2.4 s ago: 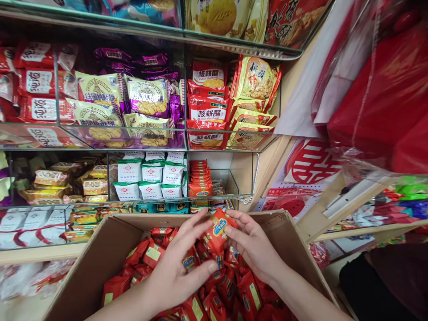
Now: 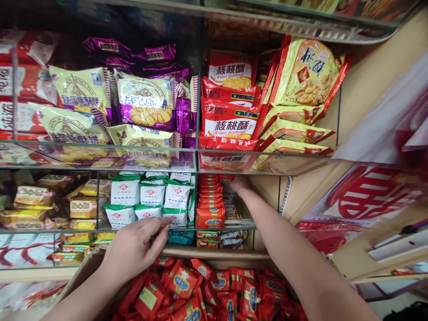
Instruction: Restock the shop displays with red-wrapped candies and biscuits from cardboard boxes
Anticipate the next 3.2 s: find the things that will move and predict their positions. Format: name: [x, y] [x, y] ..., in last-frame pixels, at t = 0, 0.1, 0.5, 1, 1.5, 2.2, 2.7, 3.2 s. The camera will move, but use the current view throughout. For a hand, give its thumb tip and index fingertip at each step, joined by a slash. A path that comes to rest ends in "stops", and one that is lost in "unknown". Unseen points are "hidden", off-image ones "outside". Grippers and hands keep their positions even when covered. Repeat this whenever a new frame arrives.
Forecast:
red-wrapped candy packet: hidden hidden hidden hidden outside outside [282, 318] [233, 188]
left hand: [166, 232]/[172, 222] [166, 230]/[171, 222] [165, 232]/[169, 224] [165, 239]/[169, 231] outside/[242, 283] outside/[232, 284] [203, 290]/[212, 271] [173, 239]/[180, 233]

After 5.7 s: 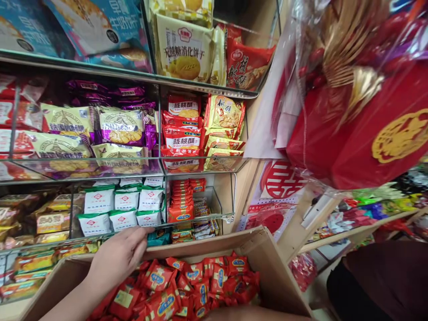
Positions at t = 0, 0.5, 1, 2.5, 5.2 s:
left hand: [144, 238]/[150, 236] [146, 235]/[152, 232] [168, 269]/[181, 255] [155, 231]/[164, 225] [155, 240]/[162, 235]

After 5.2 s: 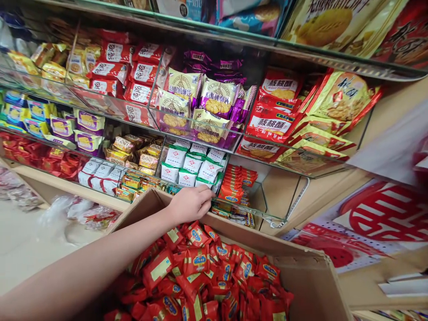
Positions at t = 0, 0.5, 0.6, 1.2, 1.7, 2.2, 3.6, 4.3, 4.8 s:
red-wrapped candy packet: hidden hidden hidden hidden [227, 241] [251, 204] [256, 183] [248, 176] [249, 175]
left hand: [209, 200]/[213, 199] [209, 200]/[213, 199] [209, 200]/[213, 199] [207, 198]/[213, 198] [212, 196]/[222, 195] [245, 203]/[249, 196] [239, 202]/[237, 194] [239, 207]/[243, 201] [239, 209]/[243, 205]

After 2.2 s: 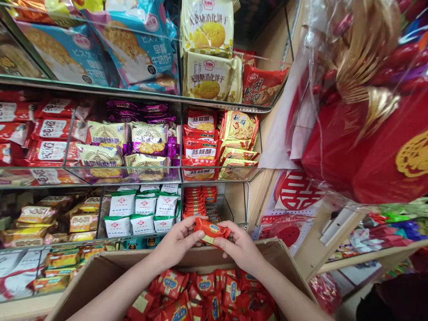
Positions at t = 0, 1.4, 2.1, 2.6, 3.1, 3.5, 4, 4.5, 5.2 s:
red-wrapped candy packet: [211, 231] [217, 203] [211, 198] [212, 197] hidden hidden hidden hidden hidden
red-wrapped candy packet: hidden hidden hidden hidden hidden hidden hidden [214, 274] [207, 254]
left hand: [205, 234]/[208, 223] [200, 235]/[198, 225] [201, 239]/[205, 230] [202, 241]/[206, 235] [203, 241]/[206, 237] [202, 243]/[205, 239] [204, 246]/[206, 241] [208, 260]/[215, 240] [204, 263]/[211, 243]
right hand: [215, 240]/[213, 232] [222, 203]/[219, 197] [208, 205]/[214, 189] [209, 205]/[213, 189] unknown

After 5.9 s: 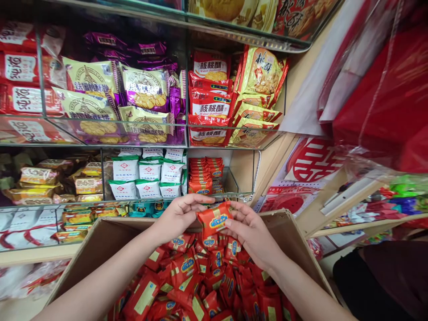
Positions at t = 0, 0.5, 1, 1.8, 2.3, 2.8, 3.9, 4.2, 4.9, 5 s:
red-wrapped candy packet: [215, 219] [228, 177] [227, 167] [226, 163] [228, 166] stops
red-wrapped candy packet: hidden hidden hidden hidden hidden hidden [218, 198] [231, 180] [224, 172] [224, 173]
left hand: [202, 214]/[212, 204] [204, 205]/[207, 203] [203, 210]/[209, 209] [202, 209]/[210, 210] [204, 210]/[209, 209] [205, 208]/[207, 208] [211, 208]/[211, 207] [209, 204]/[210, 201] [207, 211]/[211, 211] [206, 211]/[211, 211]
right hand: [226, 220]/[227, 208] [235, 178]/[236, 180] [233, 168]/[234, 164] [230, 166]/[230, 166] [244, 281]/[233, 259] [248, 266]/[240, 262] [219, 205]/[222, 197] [230, 183]/[236, 166] [223, 175]/[225, 169] [225, 175]/[225, 168]

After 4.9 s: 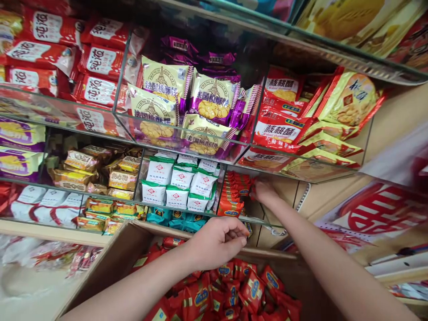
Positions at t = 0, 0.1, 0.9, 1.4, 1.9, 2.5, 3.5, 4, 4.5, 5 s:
red-wrapped candy packet: [252, 190] [251, 191] [241, 198] [240, 193] [241, 186] [246, 189] [246, 189] [246, 189] hidden hidden
red-wrapped candy packet: hidden hidden hidden hidden hidden hidden [259, 249] [277, 219] [245, 189] [244, 187]
left hand: [247, 241]/[251, 241] [247, 241]/[251, 242] [246, 240]/[249, 242] [246, 238]/[248, 240] [246, 238]/[248, 240] [245, 239]/[248, 240] [257, 246]/[259, 245] [253, 238]/[250, 233] [251, 239]/[249, 238] [247, 239]/[248, 239]
right hand: [252, 193]/[253, 186] [253, 194]/[253, 185] [243, 202]/[237, 199] [243, 201]/[240, 202] [245, 193]/[242, 193] [261, 280]/[256, 278] [266, 245]/[254, 235] [279, 219]/[276, 213] [247, 195]/[247, 187] [243, 194]/[245, 183]

